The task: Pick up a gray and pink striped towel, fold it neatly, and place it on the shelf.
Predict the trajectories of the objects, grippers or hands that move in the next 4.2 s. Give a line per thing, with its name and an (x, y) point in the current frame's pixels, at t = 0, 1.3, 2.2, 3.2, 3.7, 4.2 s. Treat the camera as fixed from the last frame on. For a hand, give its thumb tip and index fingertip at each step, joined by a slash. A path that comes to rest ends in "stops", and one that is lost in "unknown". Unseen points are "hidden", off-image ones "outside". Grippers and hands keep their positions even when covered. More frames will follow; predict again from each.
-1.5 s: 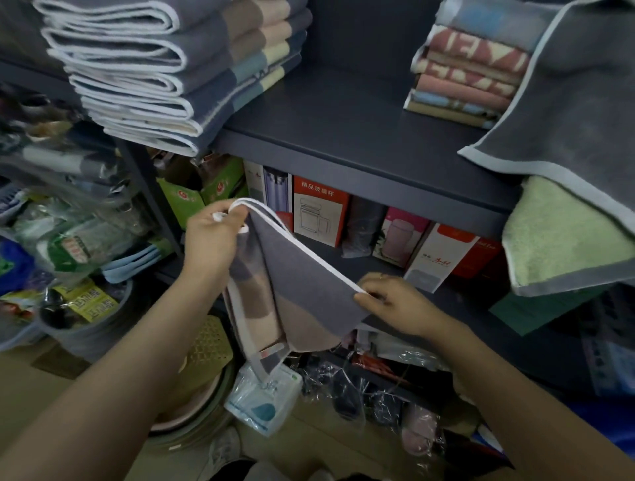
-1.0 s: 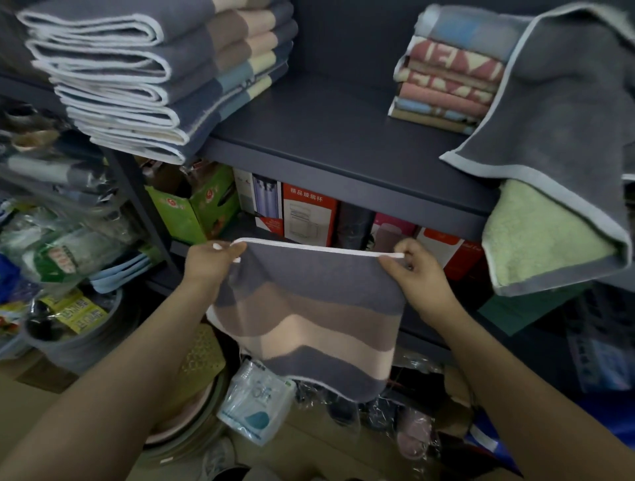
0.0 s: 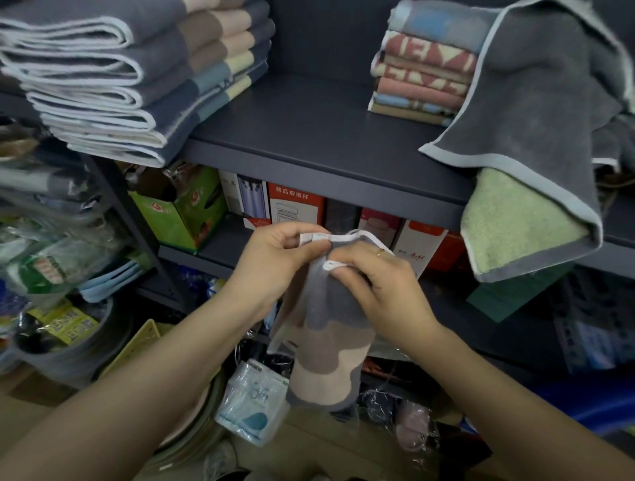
gray and pink striped towel: (325, 329) (293, 316) (100, 148) (155, 75) (159, 15) outside
left hand: (328, 242)/(337, 237) (235, 235)/(246, 238) outside outside outside outside
right hand: (334, 263)/(321, 258) (313, 276)/(325, 269) (149, 40)/(152, 28) outside outside outside

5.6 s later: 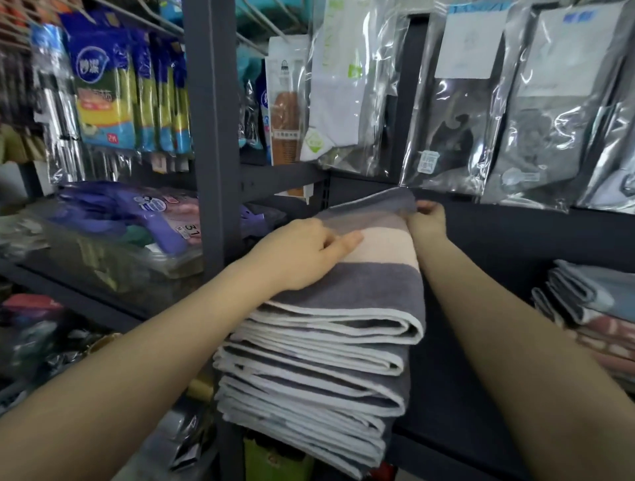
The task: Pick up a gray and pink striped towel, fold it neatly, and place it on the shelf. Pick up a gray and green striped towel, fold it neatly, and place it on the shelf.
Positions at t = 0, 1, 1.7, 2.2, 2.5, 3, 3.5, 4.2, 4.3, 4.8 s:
gray and pink striped towel: (357, 260) (347, 262) (306, 232) stops
left hand: (360, 235)/(320, 260) (378, 282)/(351, 242) outside outside outside outside outside outside outside outside
right hand: (401, 217)/(410, 208) (414, 254)/(428, 243) outside outside outside outside outside outside outside outside

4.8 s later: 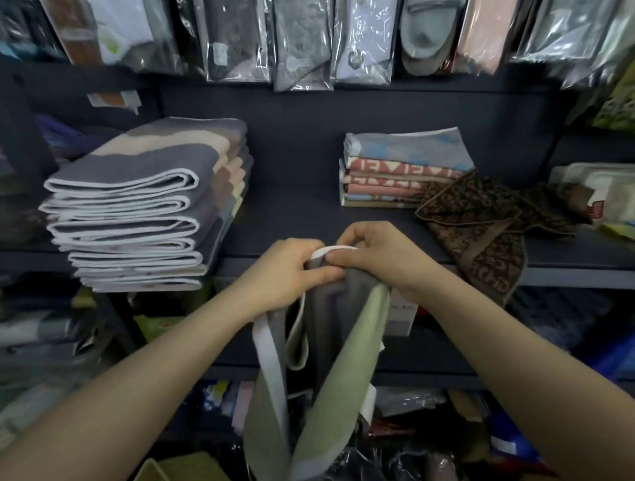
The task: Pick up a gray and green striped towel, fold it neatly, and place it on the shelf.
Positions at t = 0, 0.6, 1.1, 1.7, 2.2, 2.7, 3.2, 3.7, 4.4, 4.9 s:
gray and green towel: (322, 362) (326, 372) (287, 400) (298, 388) (274, 435) (281, 441) (293, 440) (277, 391) (348, 356) (407, 373)
left hand: (345, 271)/(324, 275) (312, 272)/(300, 257) (319, 297)/(314, 279) (290, 314)/(286, 319) (297, 343)/(293, 341) (283, 347)/(295, 351) (296, 354)/(304, 346) (245, 275)/(255, 278) (290, 273)/(293, 283) (341, 284)/(341, 294)
right hand: (321, 255)/(334, 259) (359, 279)/(352, 261) (293, 304)/(304, 319) (323, 332)/(331, 341) (301, 369)/(294, 375) (286, 360)/(278, 365) (297, 351)/(302, 362) (330, 434)/(330, 425) (467, 334)/(461, 330) (474, 332)/(479, 335)

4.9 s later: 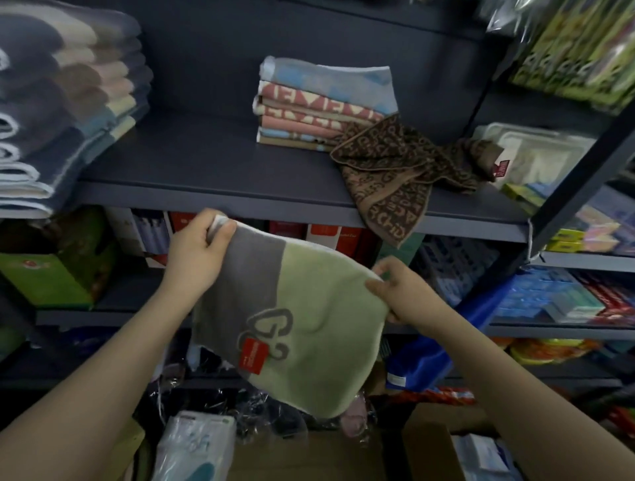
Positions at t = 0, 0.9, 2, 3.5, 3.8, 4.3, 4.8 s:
gray and green towel: (293, 312) (355, 358) (376, 351) (360, 362) (295, 336) (291, 305) (168, 212)
left hand: (230, 219)/(229, 231) (337, 262)/(350, 267) (367, 265)/(360, 265) (367, 261)/(373, 245) (278, 230)/(311, 231) (210, 211)/(227, 215) outside
right hand: (366, 275)/(370, 278) (365, 262)/(376, 265) (363, 267)/(372, 267) (362, 248)/(361, 252) (344, 308)/(348, 300) (327, 239)/(351, 235) (191, 39)/(162, 37)

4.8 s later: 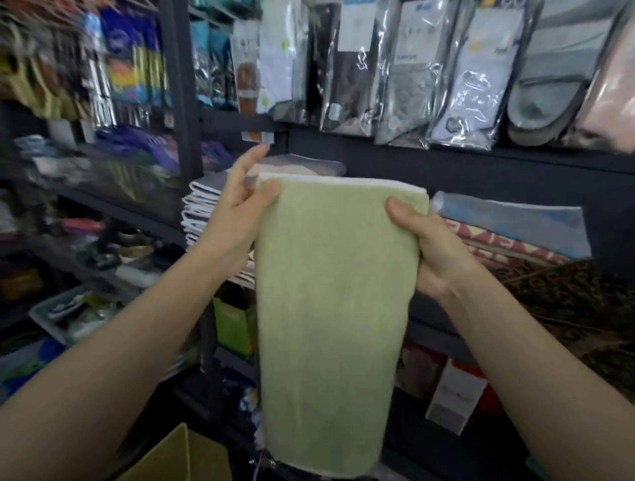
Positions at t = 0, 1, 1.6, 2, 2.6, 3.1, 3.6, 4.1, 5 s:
gray and green towel: (332, 317) (286, 232) (292, 208) (276, 184) (279, 178) (282, 173) (279, 183) (282, 188) (288, 190)
left hand: (277, 180)/(274, 153) (263, 152)/(259, 158) (277, 143)/(280, 140) (255, 201)/(272, 158) (262, 202)/(270, 179) (201, 162)/(200, 158) (186, 177)/(193, 180) (270, 183)/(270, 171) (268, 212)/(282, 169)
right hand: (386, 207)/(366, 203) (336, 147)/(329, 162) (335, 156)/(332, 155) (286, 165)/(287, 168) (260, 179)/(267, 180) (260, 180)/(237, 161) (262, 195)/(258, 189) (323, 148)/(319, 162) (307, 167)/(303, 163)

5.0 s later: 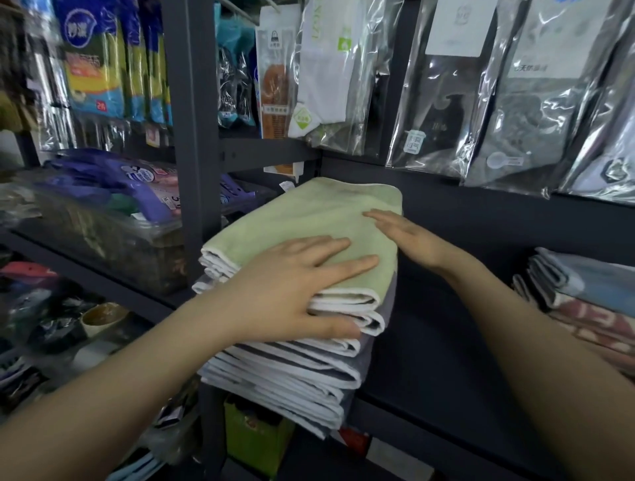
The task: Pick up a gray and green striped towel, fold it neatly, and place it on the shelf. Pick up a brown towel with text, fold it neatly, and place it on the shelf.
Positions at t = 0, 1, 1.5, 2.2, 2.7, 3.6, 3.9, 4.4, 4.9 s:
gray and green towel: (317, 233) (320, 222) (320, 222) (298, 204) stops
brown towel with text: hidden hidden outside outside outside outside outside (339, 463) (359, 461)
left hand: (361, 335)/(380, 253) (254, 288)/(270, 252) (328, 320)/(328, 278) outside outside outside outside outside outside
right hand: (372, 222)/(360, 212) (329, 309)/(347, 305) (370, 335)/(359, 280) outside outside outside outside outside outside

